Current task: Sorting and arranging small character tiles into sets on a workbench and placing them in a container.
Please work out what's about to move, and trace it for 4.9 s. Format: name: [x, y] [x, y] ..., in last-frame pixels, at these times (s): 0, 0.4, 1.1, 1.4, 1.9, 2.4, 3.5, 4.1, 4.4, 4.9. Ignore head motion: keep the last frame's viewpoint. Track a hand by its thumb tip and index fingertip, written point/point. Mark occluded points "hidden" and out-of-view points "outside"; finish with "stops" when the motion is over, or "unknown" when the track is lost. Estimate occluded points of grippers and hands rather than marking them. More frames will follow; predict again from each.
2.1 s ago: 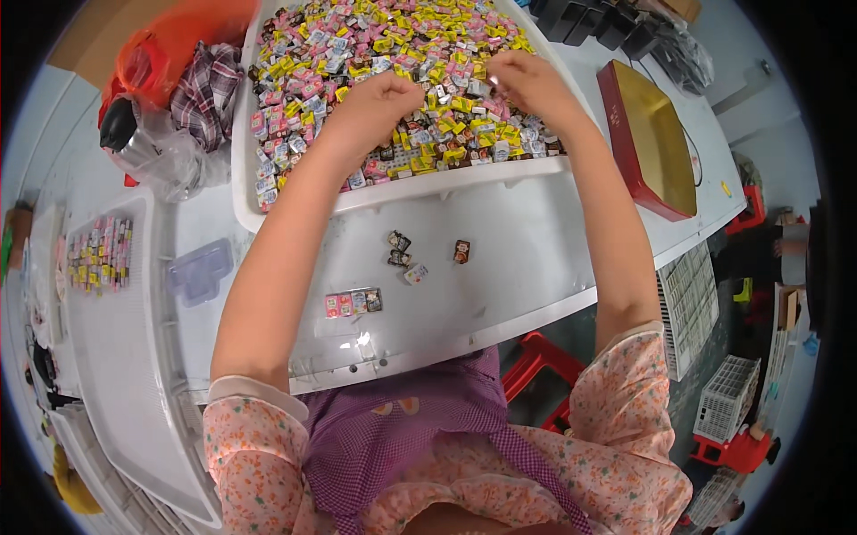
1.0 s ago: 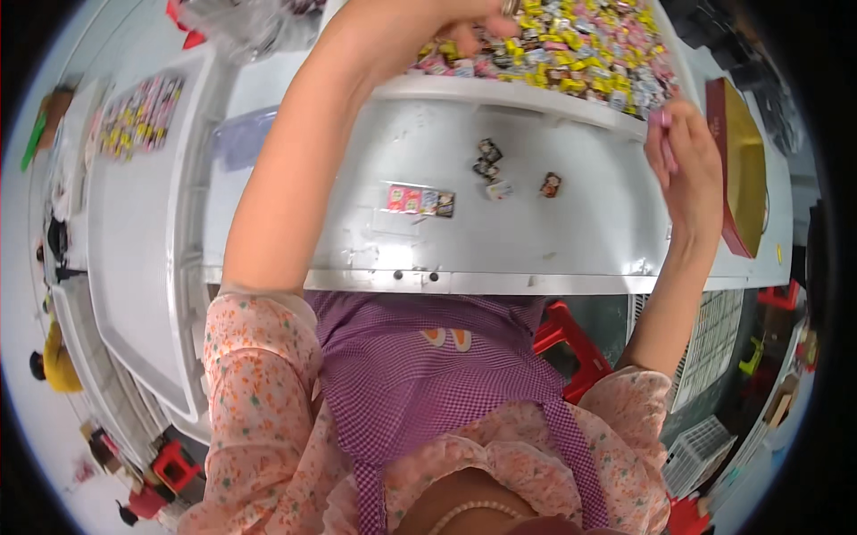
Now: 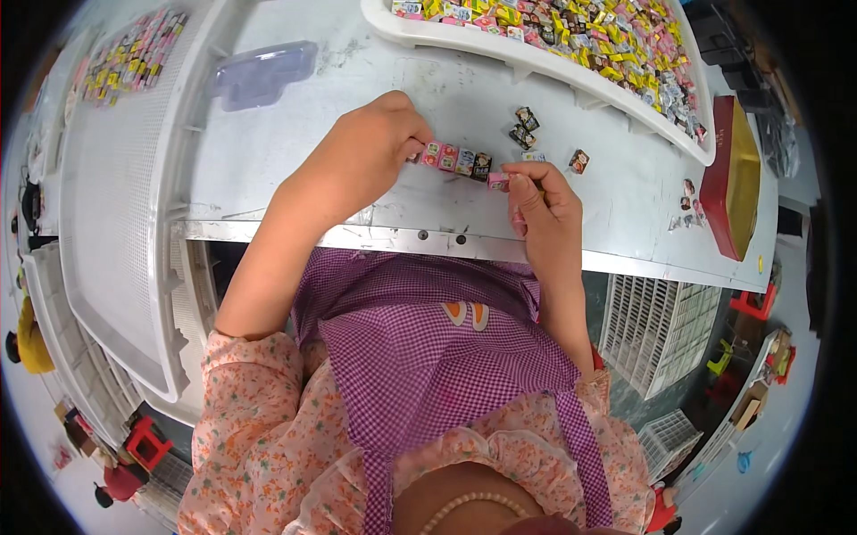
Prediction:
yellow character tile: [360, 122] [369, 117] [394, 151] stops
pink character tile: [498, 179] [505, 180] [507, 175] [509, 174] [538, 164] [562, 160] [421, 151] [390, 146] [373, 144] [373, 144]
pink character tile: [518, 217] [524, 216] [524, 214] [526, 213] [538, 204] [564, 206] [348, 134] [338, 128] [351, 140] [426, 176]
yellow character tile: hidden hidden hidden hidden hidden hidden [476, 138] [485, 126] [490, 119] [446, 185]
left hand: [412, 142]/[423, 140] [383, 122]/[394, 92] [388, 170]/[396, 137] [402, 191]/[397, 139] [440, 199]/[451, 140] [440, 150]/[450, 105] [347, 135]/[352, 119] [333, 134]/[335, 114] [338, 144]/[341, 125] [417, 201]/[420, 182]
right hand: [511, 174]/[500, 170] [521, 176]/[508, 169] [524, 175]/[511, 167] [527, 174]/[514, 167] [559, 168]/[536, 160] [575, 167]/[557, 162] [438, 139]/[435, 127] [392, 145]/[388, 140] [455, 137]/[454, 99] [445, 198]/[437, 158]

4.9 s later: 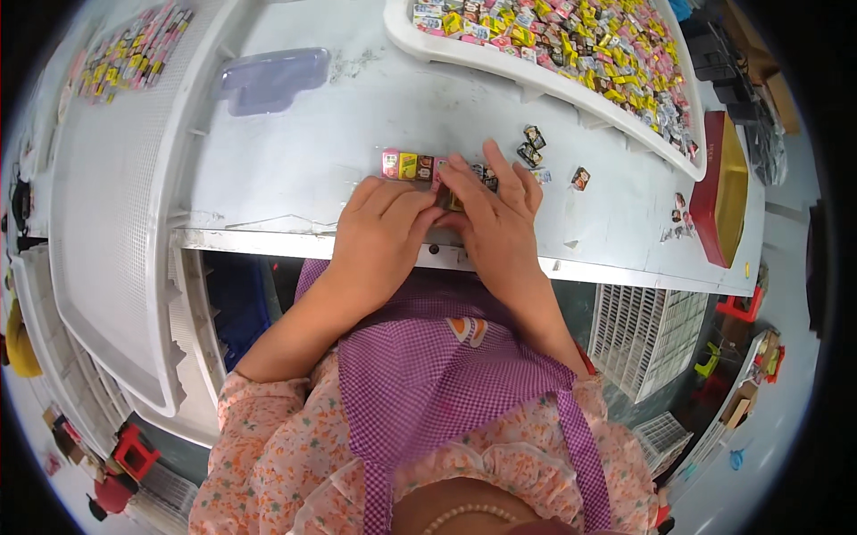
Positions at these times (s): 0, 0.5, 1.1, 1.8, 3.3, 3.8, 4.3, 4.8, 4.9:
pale blue character tile: [541, 175] hidden hidden hidden [537, 184] [481, 186] [423, 189] stops
left hand: [426, 215]/[431, 196] [418, 215]/[433, 195] [413, 220]/[434, 195] [412, 220]/[431, 194] [445, 222]/[450, 172] [381, 190]/[373, 141] [378, 193]/[381, 148] [388, 146]/[381, 115] [395, 148]/[386, 118]
right hand: [452, 212]/[448, 173] [463, 217]/[461, 190] [460, 213]/[460, 189] [459, 221]/[457, 194] [534, 197]/[542, 179] [423, 208]/[417, 181] [439, 230]/[430, 187] [446, 238]/[458, 167] [447, 234]/[459, 163]

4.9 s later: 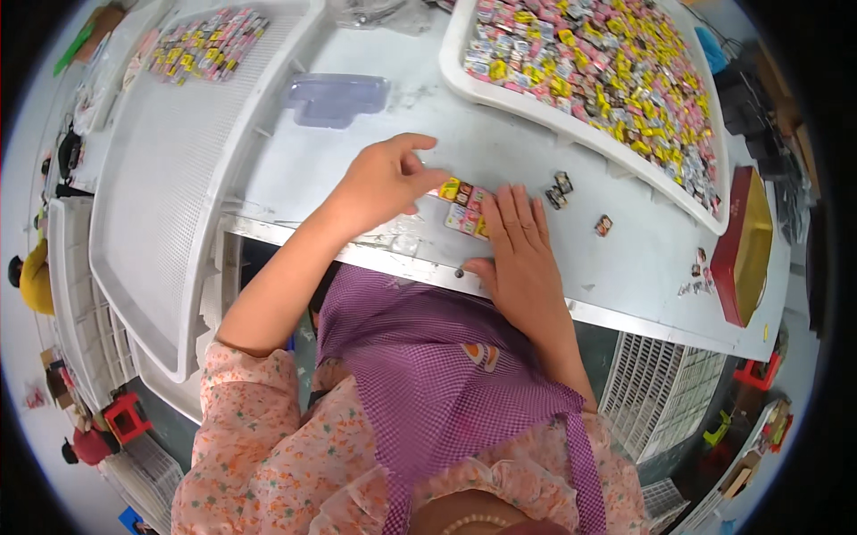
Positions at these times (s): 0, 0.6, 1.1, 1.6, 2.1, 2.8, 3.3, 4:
clear blister tray with tile set: [470, 206] [454, 214] [306, 122] [213, 97] [241, 71] [205, 115] [231, 87] [274, 60]
brown character tile: [463, 194] [377, 157] [292, 129] [204, 106] [232, 79] [189, 113] [229, 75] hidden
yellow character tile: [450, 189] [434, 207] [272, 145] [197, 118] [225, 89] [179, 113] [227, 65] [285, 40]
pink character tile: [430, 184] [413, 205] [271, 154] [189, 131] [214, 101] [164, 117] [218, 56] hidden
pink character tile: [469, 222] [460, 231] [321, 138] [220, 100] [248, 74] [192, 133] [214, 94] hidden
yellow character tile: [482, 227] [477, 235] [329, 124] [220, 90] [250, 64] [200, 133] [214, 105] hidden
pale blue character tile: [455, 217] [388, 181] [320, 149] [221, 109] [250, 84] [189, 133] [216, 83] hidden
left hand: [436, 177]/[432, 150] [417, 198]/[413, 188] [258, 154]/[261, 138] [187, 127]/[190, 123] [213, 99]/[217, 95] [173, 100]/[178, 102] [236, 46]/[239, 48] [266, 72]/[279, 50]
right hand: [473, 263]/[492, 199] [527, 238]/[536, 197] [544, 228]/[544, 193] [544, 233]/[540, 201] [543, 233]/[539, 205] [544, 239]/[535, 209] [540, 240]/[531, 215] [542, 237]/[528, 221]

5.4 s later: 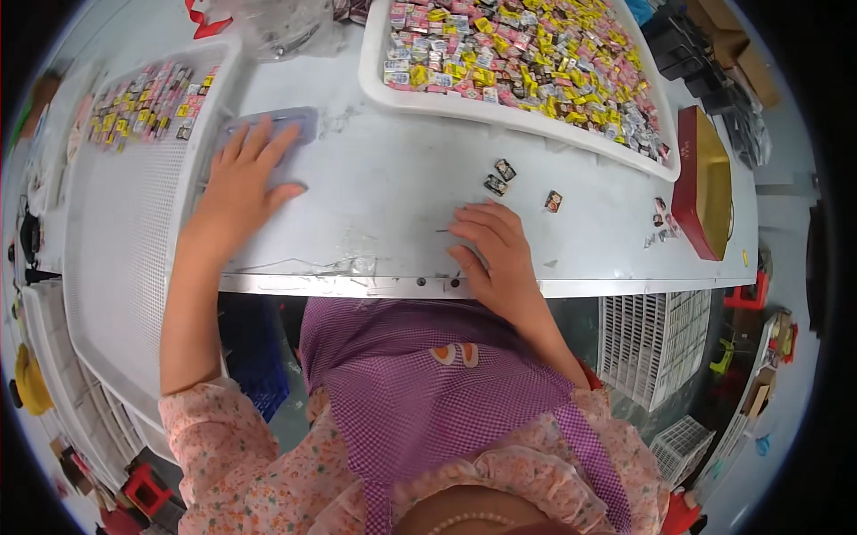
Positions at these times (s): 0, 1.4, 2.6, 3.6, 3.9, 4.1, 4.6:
stack of clear blister trays: [272, 135] [396, 234] [317, 200] [348, 229] [339, 219] [339, 219] [347, 226]
black character tile: [505, 170] [505, 170] [505, 170] [505, 170] [514, 166] [520, 164] [533, 160]
left hand: [290, 177]/[287, 131] [370, 200]/[395, 156] [254, 178]/[277, 136] [289, 227]/[333, 163] [270, 206]/[309, 161] [275, 206]/[314, 162] [286, 207]/[327, 162]
right hand: [458, 250]/[457, 231] [434, 253]/[448, 217] [466, 184]/[467, 180] [403, 210]/[398, 181] [527, 172]/[525, 146] [523, 167]/[519, 138] [543, 161]/[532, 144]

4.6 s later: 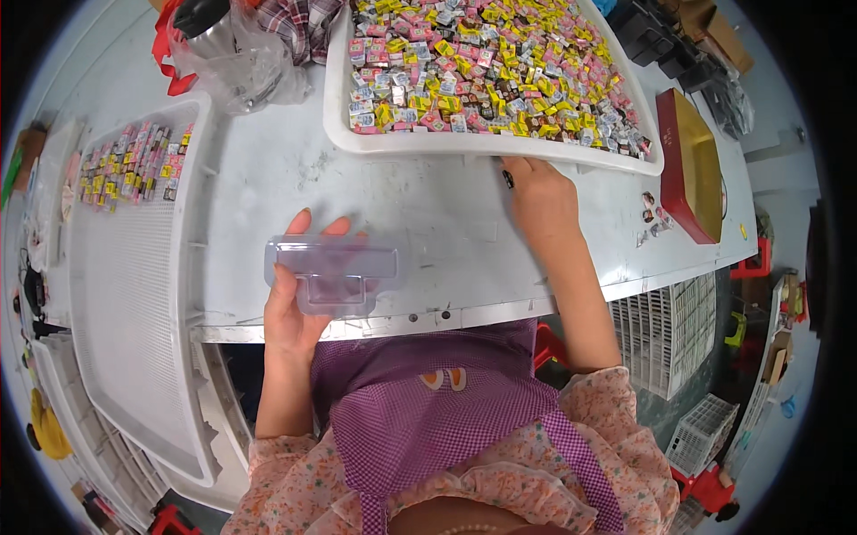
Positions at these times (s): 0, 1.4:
left hand: [271, 265]/[305, 213] [246, 264]/[294, 213]
right hand: [519, 177]/[507, 161] [459, 133]/[462, 107]

